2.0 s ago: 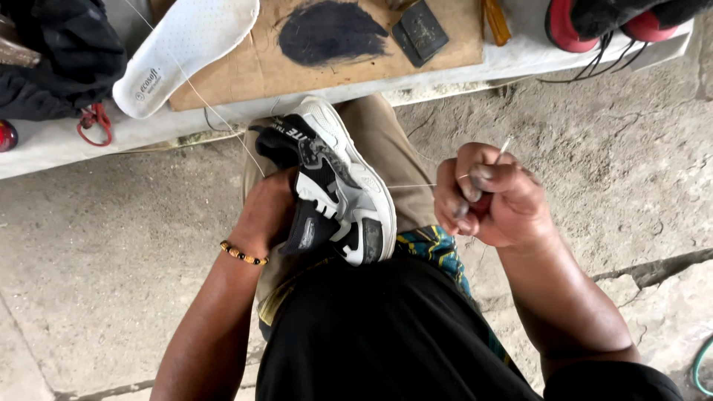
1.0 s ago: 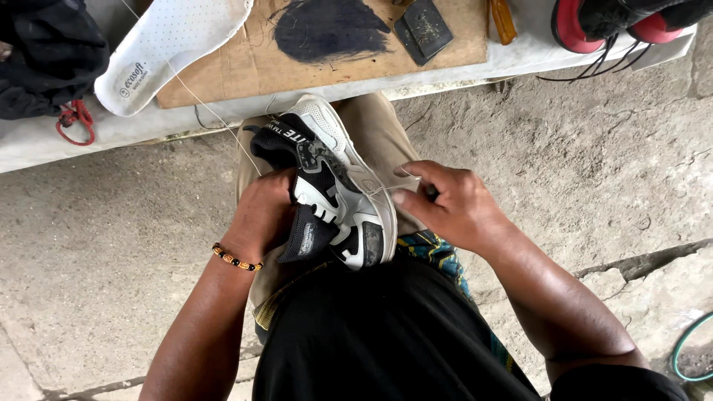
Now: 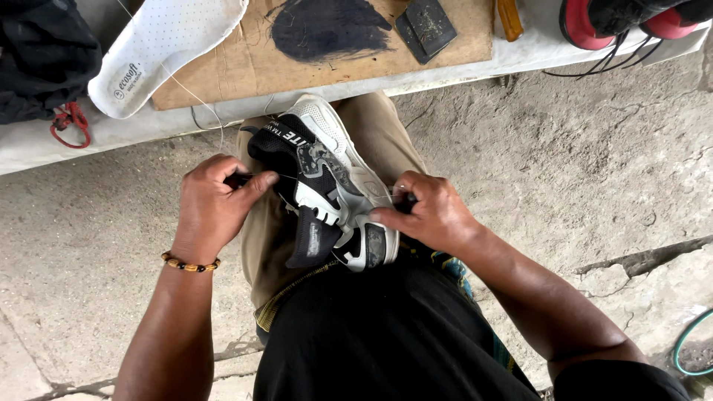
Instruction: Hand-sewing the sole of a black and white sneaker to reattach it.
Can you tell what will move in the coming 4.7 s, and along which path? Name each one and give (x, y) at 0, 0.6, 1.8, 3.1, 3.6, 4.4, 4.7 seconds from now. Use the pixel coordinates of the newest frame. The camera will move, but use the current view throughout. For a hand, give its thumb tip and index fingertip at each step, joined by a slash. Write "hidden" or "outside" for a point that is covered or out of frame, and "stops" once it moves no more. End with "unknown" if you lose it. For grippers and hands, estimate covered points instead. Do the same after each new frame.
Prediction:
white sewing thread: (223, 139) (240, 137) (242, 138) (241, 139) (240, 147) stops
left hand: (274, 176)/(249, 180) (342, 206)/(350, 191) (350, 195)/(359, 192) (350, 189)/(351, 173) (263, 192)/(272, 192) (335, 207)/(333, 217) (345, 210)/(334, 215)
right hand: (373, 212)/(398, 202) (416, 208)/(394, 196) (399, 208)/(398, 207) (390, 205)/(397, 199) (393, 207)/(401, 200) (391, 203)/(398, 194) (384, 206)/(428, 198)

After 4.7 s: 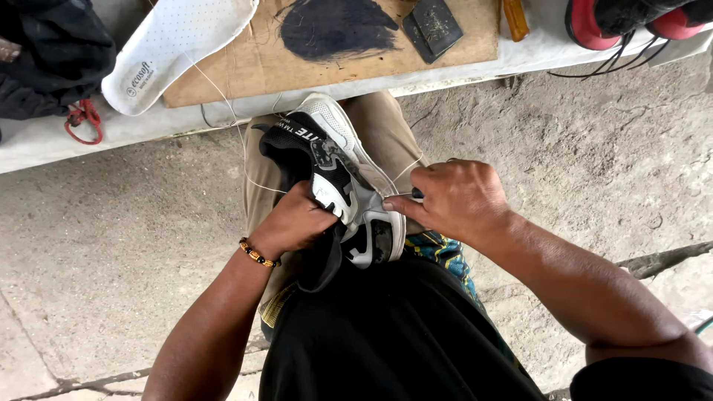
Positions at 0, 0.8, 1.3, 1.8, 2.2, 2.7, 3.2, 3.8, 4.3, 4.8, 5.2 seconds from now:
left hand: (348, 209)/(337, 213) (349, 215)/(346, 211) (356, 222)/(363, 211) (358, 208)/(356, 182) (351, 211)/(352, 189) (355, 208)/(358, 190) (363, 210)/(363, 185) (362, 206)/(365, 187) (361, 206)/(361, 198) (362, 205)/(364, 190) (361, 208)/(361, 186)
right hand: (386, 205)/(429, 197) (411, 198)/(401, 194) (407, 208)/(392, 190) stops

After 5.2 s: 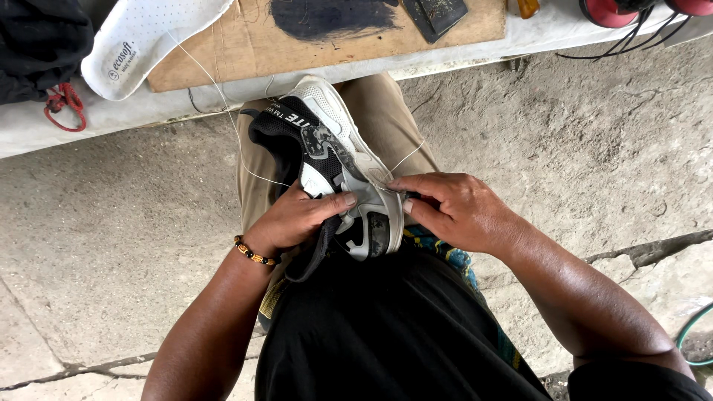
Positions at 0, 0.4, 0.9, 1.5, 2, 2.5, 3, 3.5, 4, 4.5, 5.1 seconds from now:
stitching awl: (412, 195) (412, 194) (412, 195) (412, 195) (412, 194) (411, 195) (388, 191) (401, 188) (392, 188) (390, 187) (427, 175)
white sewing thread: (238, 136) (238, 136) (238, 136) (238, 136) (238, 136) (238, 136) (238, 136) (239, 132) (231, 118) (237, 131) (237, 135)
left hand: (359, 197)/(360, 174) (360, 196)/(360, 174) (359, 196)/(360, 172) (361, 190)/(361, 169) (360, 192)/(360, 173) (360, 193)/(360, 173) (358, 198)/(362, 179) (283, 194)/(276, 185) (289, 160)/(293, 163) (342, 189)/(343, 177) (342, 200)/(333, 186)
right hand: (407, 197)/(391, 180) (406, 195)/(390, 180) (407, 196)/(391, 182) (406, 196)/(390, 181) (408, 195)/(392, 180) (407, 197)/(389, 182) (387, 198)/(400, 195) (397, 194)/(395, 182) (391, 193)/(401, 187) (389, 188)/(403, 188) (391, 192)/(435, 178)

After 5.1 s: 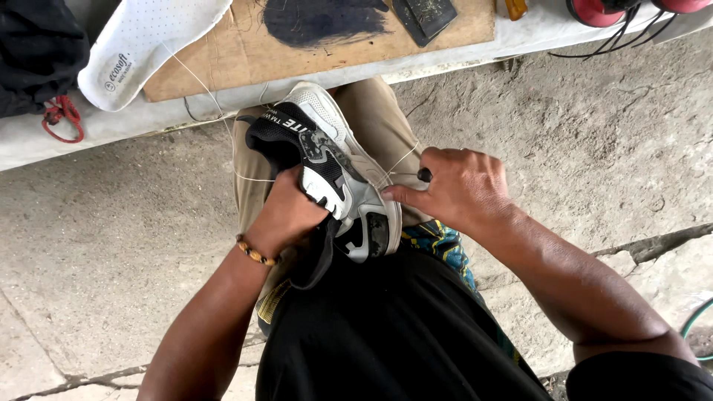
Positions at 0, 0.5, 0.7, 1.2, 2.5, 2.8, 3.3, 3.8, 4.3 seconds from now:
stitching awl: (422, 175) (408, 189) (405, 180) (414, 176) (413, 193) (403, 181) (409, 187) (415, 194) (410, 202)
left hand: (339, 202)/(331, 188) (287, 202)/(279, 194) (271, 172)/(250, 186) (299, 190)/(289, 187) (326, 208)/(313, 192) (326, 201)/(316, 184) (326, 213)/(309, 203) (321, 209)/(307, 196) (328, 206)/(315, 194)
right hand: (387, 193)/(431, 178) (410, 192)/(396, 196) (401, 183)/(397, 169) (405, 180)/(391, 177) (405, 199)/(397, 194) (401, 181)/(392, 170) (398, 191)/(389, 177) (408, 196)/(401, 184) (412, 200)/(395, 203)

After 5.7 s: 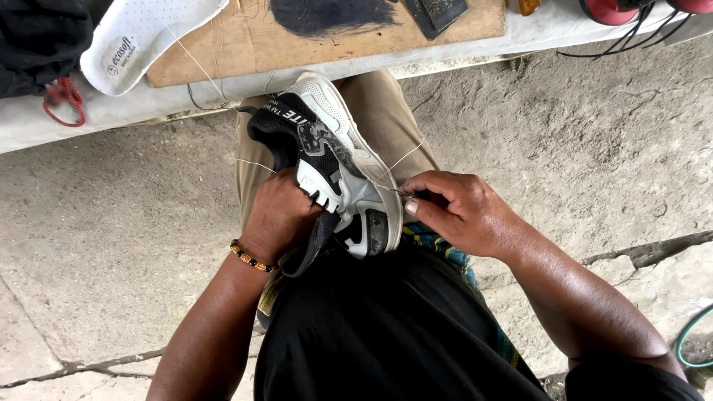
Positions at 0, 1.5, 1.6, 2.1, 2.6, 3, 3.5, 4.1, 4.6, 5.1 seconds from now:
stitching awl: (420, 195) (418, 194) (418, 193) (417, 192) (418, 193) (423, 187) (420, 192) (424, 195) (422, 192) (408, 183)
left hand: (328, 199)/(312, 192) (329, 198)/(314, 193) (328, 197)/(315, 194) (327, 198)/(315, 194) (327, 198)/(314, 194) (323, 199)/(313, 195) (324, 200)/(312, 196) (302, 201)/(289, 194) (264, 174)/(257, 173) (260, 175)/(256, 182)
right hand: (408, 198)/(402, 187) (409, 195)/(400, 182) (410, 195)/(401, 182) (409, 193)/(400, 180) (411, 194)/(399, 180) (412, 188)/(402, 176) (410, 196)/(404, 181) (415, 197)/(406, 185) (413, 192)/(407, 181) (401, 184)/(393, 176)

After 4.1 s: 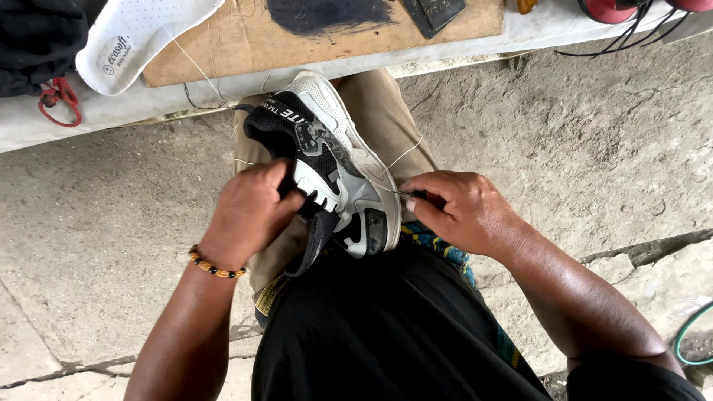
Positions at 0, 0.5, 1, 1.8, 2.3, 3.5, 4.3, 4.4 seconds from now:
stitching awl: (420, 194) (419, 191) (405, 182) (435, 188) (441, 167) (458, 152) (415, 179) (430, 174)
white sewing thread: (234, 128) (235, 129) (239, 134) (225, 133) (220, 139) (429, 86) (229, 126) (230, 127)
left hand: (298, 200)/(286, 194) (259, 174)/(252, 173) (255, 175)/(252, 182) (335, 174)/(326, 142) (429, 130)/(429, 112) (396, 40)/(402, 5) (295, 180)/(292, 171) (287, 183)/(284, 174)
right hand: (411, 196)/(403, 185) (409, 192)/(403, 181) (397, 184)/(389, 175) (435, 197)/(413, 196) (414, 177)/(420, 174) (431, 166)/(414, 157) (397, 183)/(410, 176) (415, 176)/(412, 182)

